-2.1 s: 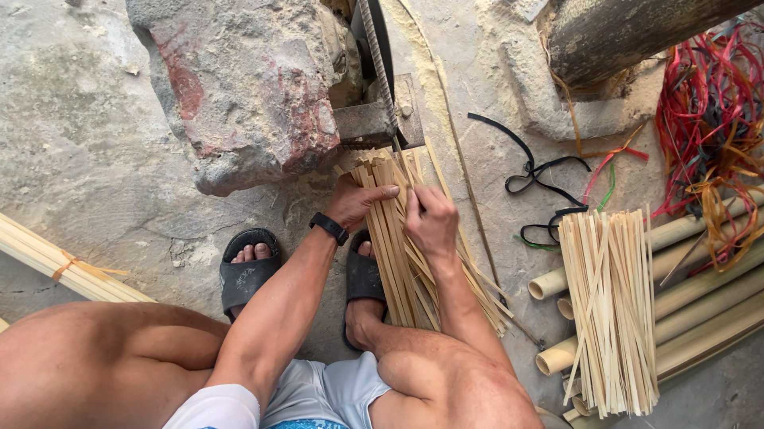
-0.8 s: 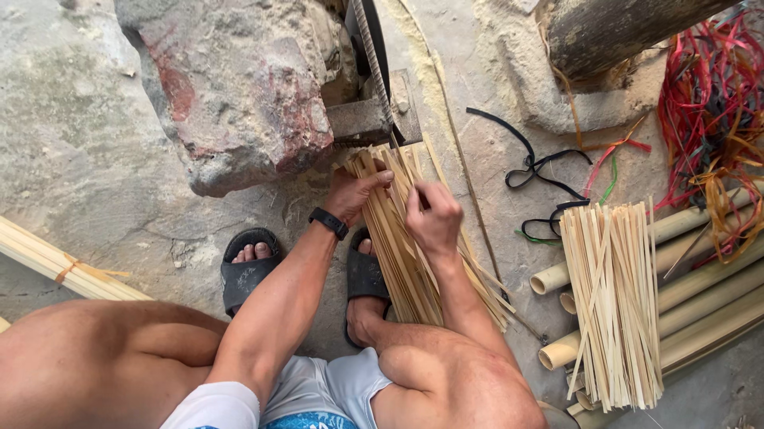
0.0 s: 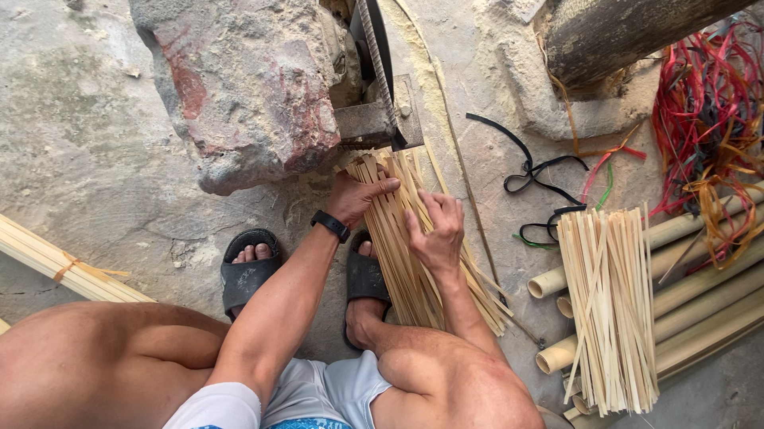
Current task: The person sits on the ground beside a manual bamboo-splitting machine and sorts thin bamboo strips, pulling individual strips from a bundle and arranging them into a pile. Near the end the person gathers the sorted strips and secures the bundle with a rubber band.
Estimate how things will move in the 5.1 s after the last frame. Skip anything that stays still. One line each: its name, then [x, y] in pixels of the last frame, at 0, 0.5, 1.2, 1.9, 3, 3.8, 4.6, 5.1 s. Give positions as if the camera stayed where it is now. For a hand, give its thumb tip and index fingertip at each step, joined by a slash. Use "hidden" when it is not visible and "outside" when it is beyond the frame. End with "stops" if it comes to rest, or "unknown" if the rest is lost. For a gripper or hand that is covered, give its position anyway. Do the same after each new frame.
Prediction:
right hand: [412, 208]/[417, 196] [409, 181]/[408, 176] [416, 208]/[414, 206] [401, 221]/[404, 210] [410, 212]/[410, 204] [413, 203]/[411, 200] [413, 208]/[412, 205] [400, 169]/[399, 170]

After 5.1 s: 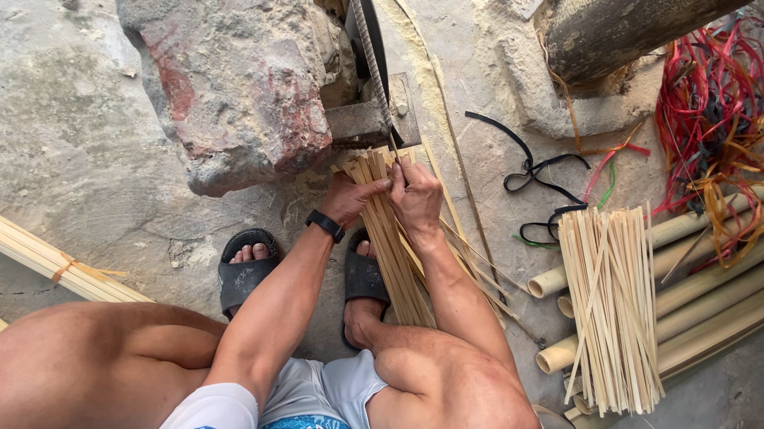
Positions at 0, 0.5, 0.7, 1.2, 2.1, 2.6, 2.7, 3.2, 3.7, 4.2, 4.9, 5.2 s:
right hand: [397, 169]/[397, 170] [405, 216]/[406, 207] [414, 209]/[417, 199] [396, 160]/[398, 157] [398, 164]/[398, 160] [411, 209]/[410, 204] [415, 206]/[414, 201] [398, 160]/[399, 159] [411, 193]/[409, 188] [413, 204]/[418, 192] [407, 186]/[409, 179] [412, 200]/[411, 193]

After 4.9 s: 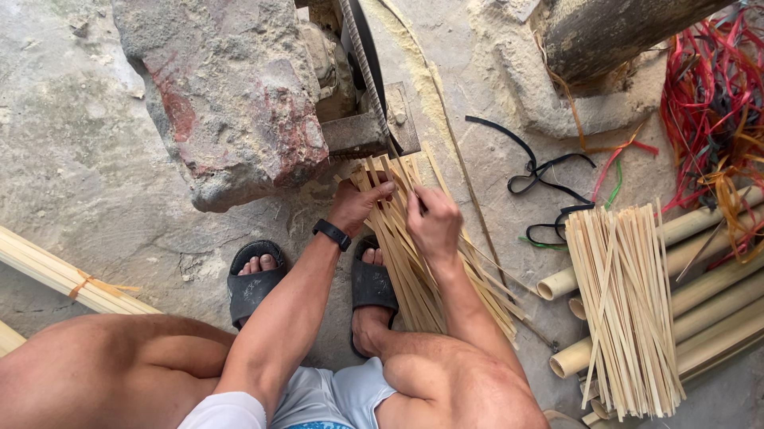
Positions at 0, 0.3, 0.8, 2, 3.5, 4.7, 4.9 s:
right hand: [408, 193]/[410, 186] [413, 207]/[412, 201] [414, 197]/[416, 193] [412, 218]/[412, 210] [414, 204]/[416, 198] [398, 172]/[395, 178] [402, 176]/[401, 178]

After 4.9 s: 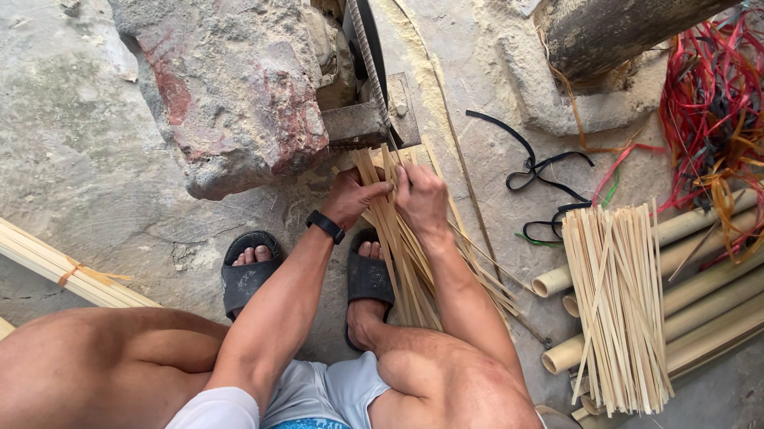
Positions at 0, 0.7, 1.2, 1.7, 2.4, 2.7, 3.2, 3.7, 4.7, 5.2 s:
left hand: [390, 186]/[389, 177] [391, 184]/[393, 177] [396, 184]/[397, 175] [388, 182]/[390, 177] [387, 179]/[389, 177] [396, 181]/[399, 175] [390, 184]/[389, 176] [392, 191]/[395, 181] [393, 196]/[394, 191] [399, 201]/[401, 187]
right hand: [401, 169]/[401, 170] [400, 165]/[401, 162] [407, 202]/[408, 199] [409, 177]/[410, 177] [404, 168]/[403, 172] [415, 207]/[411, 210] [416, 187]/[413, 194] [402, 171]/[399, 173] [408, 180]/[406, 180] [411, 185]/[409, 190]

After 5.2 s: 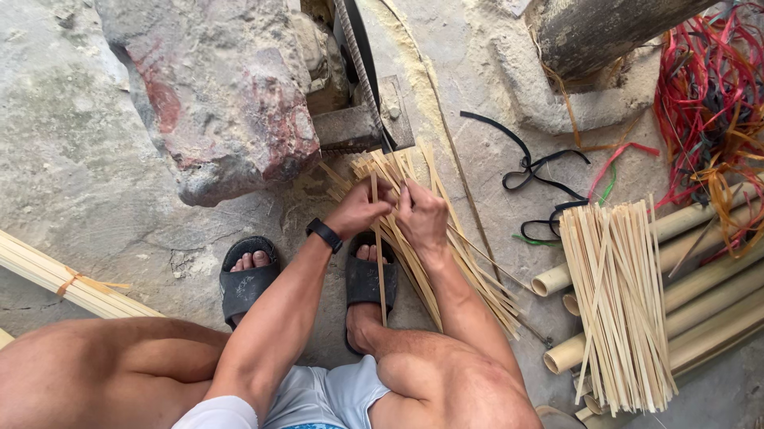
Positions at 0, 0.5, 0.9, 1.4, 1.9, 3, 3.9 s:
bunch of loose thin bamboo strips: [412, 247] [426, 243] [426, 243] [426, 241] [417, 248] [524, 229] [634, 338]
left hand: [394, 203]/[396, 190] [397, 189]/[403, 186] [384, 181]/[387, 182] [425, 245]/[412, 261] [443, 257]/[387, 255] [544, 255]/[513, 219] [636, 393]/[701, 310]
right hand: [406, 187]/[404, 192] [410, 220]/[413, 207] [393, 169]/[393, 168] [420, 250]/[465, 215] [408, 288]/[435, 258] [476, 296]/[509, 262] [510, 295]/[577, 262]

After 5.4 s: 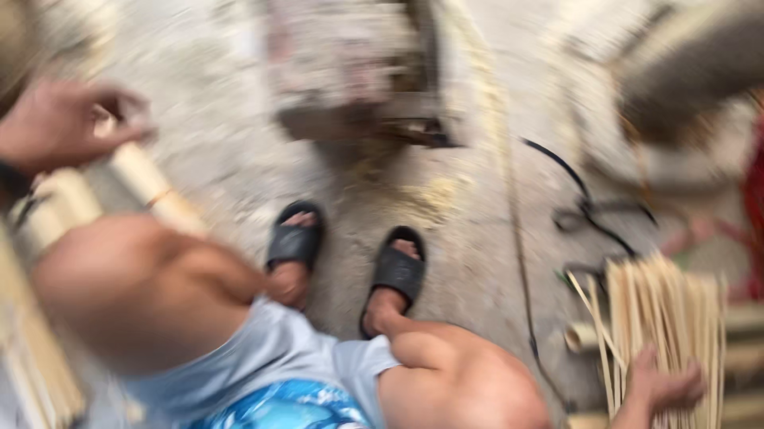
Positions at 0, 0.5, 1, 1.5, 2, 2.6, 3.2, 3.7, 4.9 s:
tied bundle of long bamboo strips: [146, 181] [146, 181] [113, 172] [307, 119] [355, 164] [337, 149] [482, 222] [530, 194] [552, 221]
black rubber band: hidden [35, 116] [27, 63] [489, 2] [550, 212] [606, 249] [714, 261] [618, 228] [618, 228]
orange plastic tie: [160, 195] [160, 195] [137, 179] [252, 154] [302, 152] [287, 128] [405, 227] [495, 207] [511, 235]
left hand: [152, 134]/[139, 112] [140, 249]/[112, 245] [147, 210]/[149, 200] [223, 206]/[246, 165] [258, 181]/[257, 148] [255, 140]/[254, 120] [388, 255]/[406, 216] [461, 253]/[480, 207] [476, 260]/[488, 234]
right hand: [654, 339]/[701, 351] [456, 267]/[460, 261] [413, 256]/[415, 249] [421, 109]/[442, 88] [549, 234]/[544, 250] outside outside/[762, 256] [491, 251]/[495, 265] [498, 280]/[486, 298]

